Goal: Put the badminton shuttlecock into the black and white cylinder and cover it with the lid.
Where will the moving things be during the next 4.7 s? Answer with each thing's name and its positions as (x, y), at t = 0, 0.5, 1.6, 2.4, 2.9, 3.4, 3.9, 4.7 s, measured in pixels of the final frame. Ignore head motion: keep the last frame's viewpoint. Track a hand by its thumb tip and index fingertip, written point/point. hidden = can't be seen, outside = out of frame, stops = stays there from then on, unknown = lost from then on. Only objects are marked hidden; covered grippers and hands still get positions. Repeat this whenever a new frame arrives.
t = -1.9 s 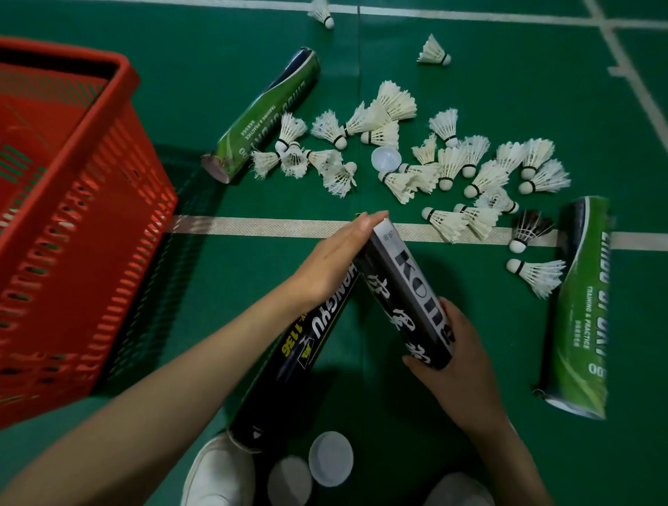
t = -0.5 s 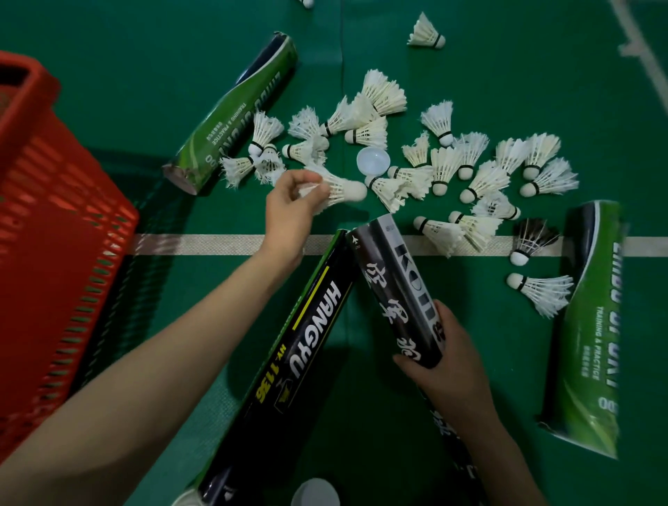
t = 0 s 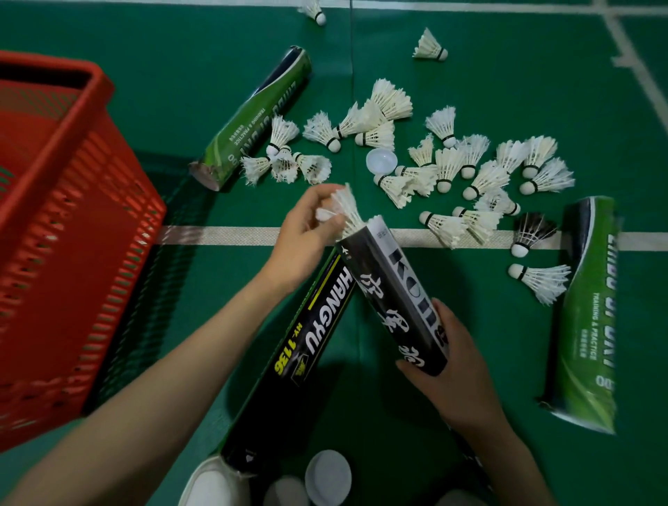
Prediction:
black and white tube: (415, 336) (436, 341) (483, 338) (493, 343) (444, 351) (434, 362) (444, 346) (481, 326)
white shuttlecock: (343, 212) (390, 225) hidden hidden hidden hidden hidden hidden
white shuttlecock: (444, 227) (444, 227) (444, 227) (431, 222) (371, 219) (376, 241) hidden hidden
left hand: (338, 217)/(344, 191) (374, 230)/(395, 221) (457, 225)/(436, 206) (416, 237)/(416, 226) (362, 214)/(356, 221) (366, 218)/(385, 205) (409, 220)/(427, 224) (388, 215)/(399, 179)
right hand: (394, 363)/(428, 298) (411, 376)/(447, 313) (455, 352)/(488, 317) (465, 352)/(502, 319) (424, 379)/(462, 324) (416, 388)/(455, 327) (419, 372)/(457, 316) (453, 331)/(487, 294)

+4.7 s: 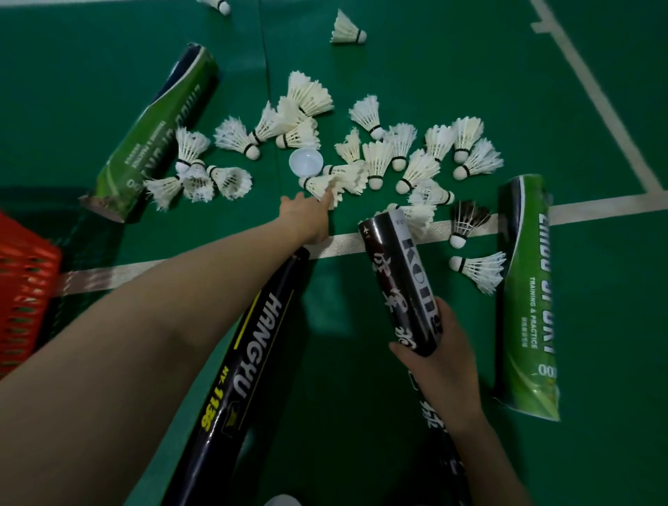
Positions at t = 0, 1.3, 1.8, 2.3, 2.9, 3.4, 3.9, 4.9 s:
black and white tube: (417, 336) (379, 378) (394, 361) (419, 339) (402, 335) (344, 318) (328, 360) (365, 393)
white shuttlecock: (350, 175) (309, 247) hidden hidden hidden hidden hidden hidden
white shuttlecock: (322, 188) (322, 188) (322, 188) (322, 188) (314, 186) (231, 112) (212, 243) (332, 276)
left hand: (315, 224)/(323, 183) (288, 256)/(309, 227) (321, 234)/(345, 225) (318, 226)/(329, 190) (313, 185)/(300, 190) (212, 86)/(206, 99) (157, 265)/(256, 134) outside/(363, 291)
right hand: (389, 347)/(421, 299) (358, 410)/(393, 336) (368, 386)/(404, 324) (390, 353)/(426, 307) (375, 355)/(403, 295) (312, 359)/(358, 286) (302, 407)/(355, 314) (316, 445)/(377, 350)

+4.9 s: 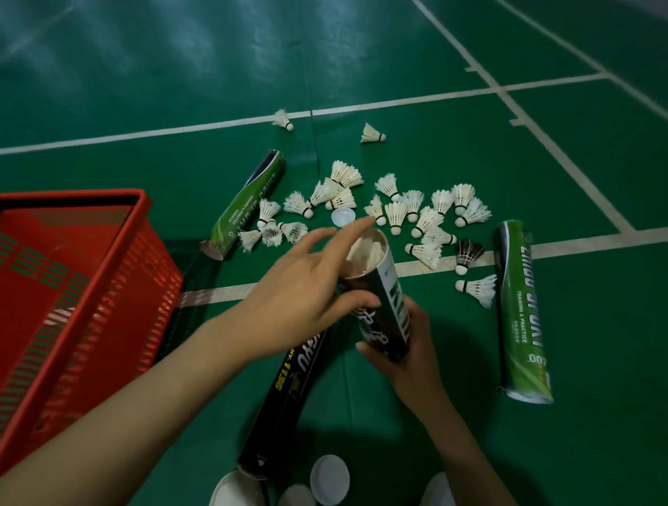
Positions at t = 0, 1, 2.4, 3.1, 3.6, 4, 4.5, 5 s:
black and white tube: (384, 313) (436, 361) (472, 446) (450, 428) (445, 426) (436, 424) (356, 360) (263, 340)
black Hangyu tube: (287, 381) (287, 381) (287, 381) (287, 381) (287, 381) (287, 381) (287, 381) (297, 360)
white plastic lid: (330, 479) (330, 479) (344, 374) (330, 370) (328, 368) (322, 359) (213, 369) hidden
left hand: (384, 297)/(373, 211) (318, 358)/(312, 316) (353, 380)/(349, 356) (351, 378)/(338, 345) (347, 375)/(333, 342) (339, 366)/(327, 333) (293, 390)/(293, 338) (248, 383)/(222, 368)
right hand: (359, 338)/(390, 293) (399, 383)/(406, 329) (420, 460)/(426, 406) (392, 434)/(403, 383) (386, 432)/(396, 376) (376, 432)/(388, 373) (305, 379)/(296, 333) (285, 367)/(287, 325)

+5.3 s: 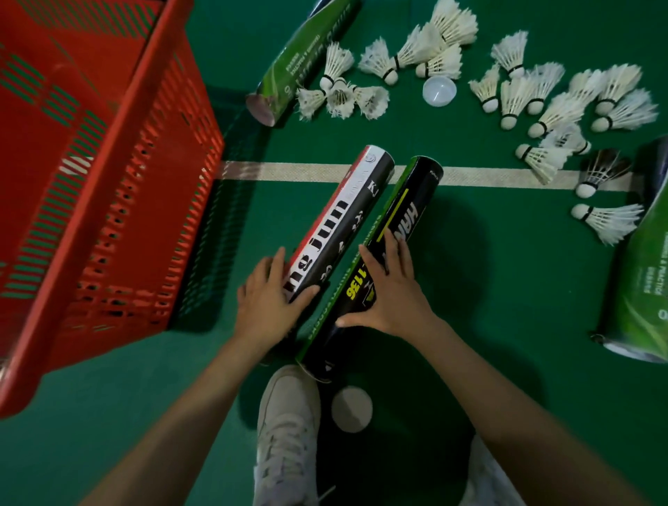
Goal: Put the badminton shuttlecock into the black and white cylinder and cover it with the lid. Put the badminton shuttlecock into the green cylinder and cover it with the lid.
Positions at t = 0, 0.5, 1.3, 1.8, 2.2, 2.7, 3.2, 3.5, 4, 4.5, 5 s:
black and white tube: (318, 243) (320, 218) (309, 209) stops
black Hangyu tube: (371, 266) (354, 227) (357, 236) (366, 234) (365, 225) stops
green tube: (642, 266) (642, 266) (642, 266) (642, 266) (642, 266) (642, 266) (650, 222) (656, 119) (636, 88) (608, 132) (621, 138)
off-white round lid: (352, 409) (352, 409) (347, 411) (432, 280) (455, 243) (501, 207) (522, 165) stops
left hand: (315, 284)/(279, 245) (327, 260)/(311, 224) (346, 332)/(356, 321) (370, 320)/(378, 299) (440, 244)/(453, 204) (493, 220)/(500, 193) (592, 173)/(571, 165) outside (660, 96)/(632, 118) (571, 22)/(533, 38) (562, 70)/(532, 86)
right hand: (336, 319)/(363, 240) (352, 263)/(364, 226) (352, 417)/(336, 369) (437, 293)/(451, 257) (468, 239)/(477, 216) (601, 189)/(617, 173) (667, 154)/outside outside (624, 40)/(626, 64) (583, 132)/(594, 90) (573, 136)/(586, 77)

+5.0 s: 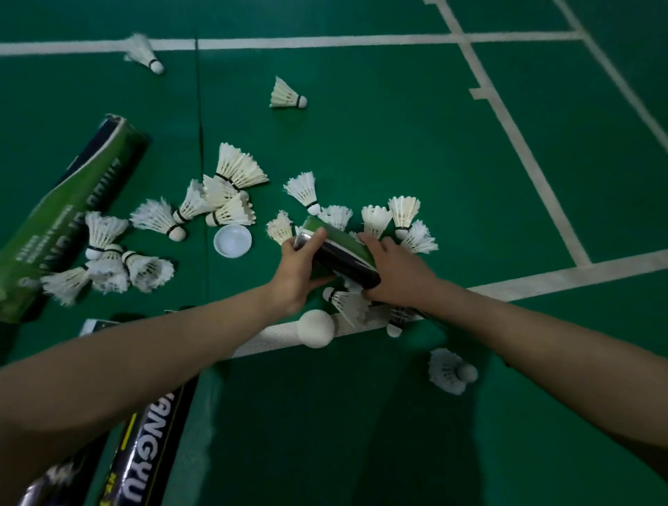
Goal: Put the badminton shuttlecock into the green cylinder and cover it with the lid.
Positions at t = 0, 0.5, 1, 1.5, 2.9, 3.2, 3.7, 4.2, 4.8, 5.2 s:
green tube: (402, 287) (415, 283) (405, 295) (403, 305) (405, 306) (406, 307) (405, 305) (414, 284) (455, 304) (438, 301)
white shuttlecock: (348, 304) (352, 305) (310, 269) (263, 245) hidden hidden hidden hidden hidden hidden
white shuttlecock: (366, 279) (366, 279) (335, 278) (296, 277) (279, 320) (275, 275) (291, 248) hidden hidden hidden
white shuttlecock: (452, 371) (452, 371) (452, 371) (452, 371) (452, 371) (452, 371) (452, 371) (452, 371) (462, 388) (362, 307)
left hand: (326, 234)/(312, 240) (336, 313)/(344, 270) (314, 292)/(304, 270) (276, 260)/(243, 228) (286, 334)/(267, 295) (285, 287)/(261, 269) (298, 265)/(286, 226) (312, 258)/(305, 255) (461, 393)/(471, 364) (356, 285)/(337, 277)
right hand: (358, 292)/(358, 229) (380, 292)/(389, 234) (376, 310)/(374, 249) (368, 318)/(362, 257) (373, 318)/(364, 245) (370, 317)/(360, 248) (370, 321)/(364, 253) (389, 303)/(385, 238) (436, 319)/(445, 259) (415, 315)/(419, 252)

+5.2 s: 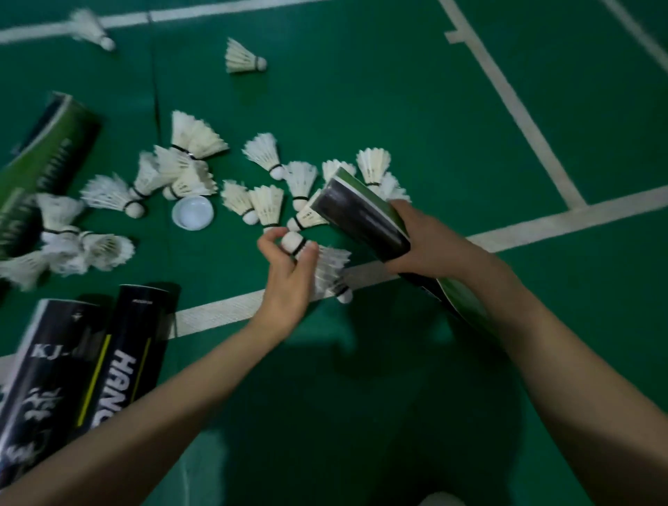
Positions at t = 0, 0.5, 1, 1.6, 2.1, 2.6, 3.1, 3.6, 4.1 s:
green tube: (409, 254) (351, 265) (350, 263) (366, 263) (394, 265) (406, 266) (367, 268) (362, 261) (385, 257)
white shuttlecock: (316, 261) (206, 235) (204, 247) hidden hidden hidden hidden hidden hidden
black shuttlecock: (339, 289) (339, 289) (339, 289) (339, 289) (331, 277) (301, 256) (225, 199) (221, 198) hidden
left hand: (310, 239)/(289, 232) (207, 199)/(215, 200) (221, 230)/(229, 221) (217, 165)/(258, 172) (339, 299)/(322, 263) (303, 258)/(294, 243) (237, 211)/(232, 194) (251, 199)/(236, 171) (247, 192)/(241, 181)
right hand: (380, 267)/(382, 200) (321, 287)/(306, 216) (318, 288)/(300, 221) (330, 288)/(304, 219) (362, 269)/(364, 204) (368, 267)/(372, 214) (336, 282)/(329, 215) (329, 280)/(324, 208) (342, 272)/(336, 207)

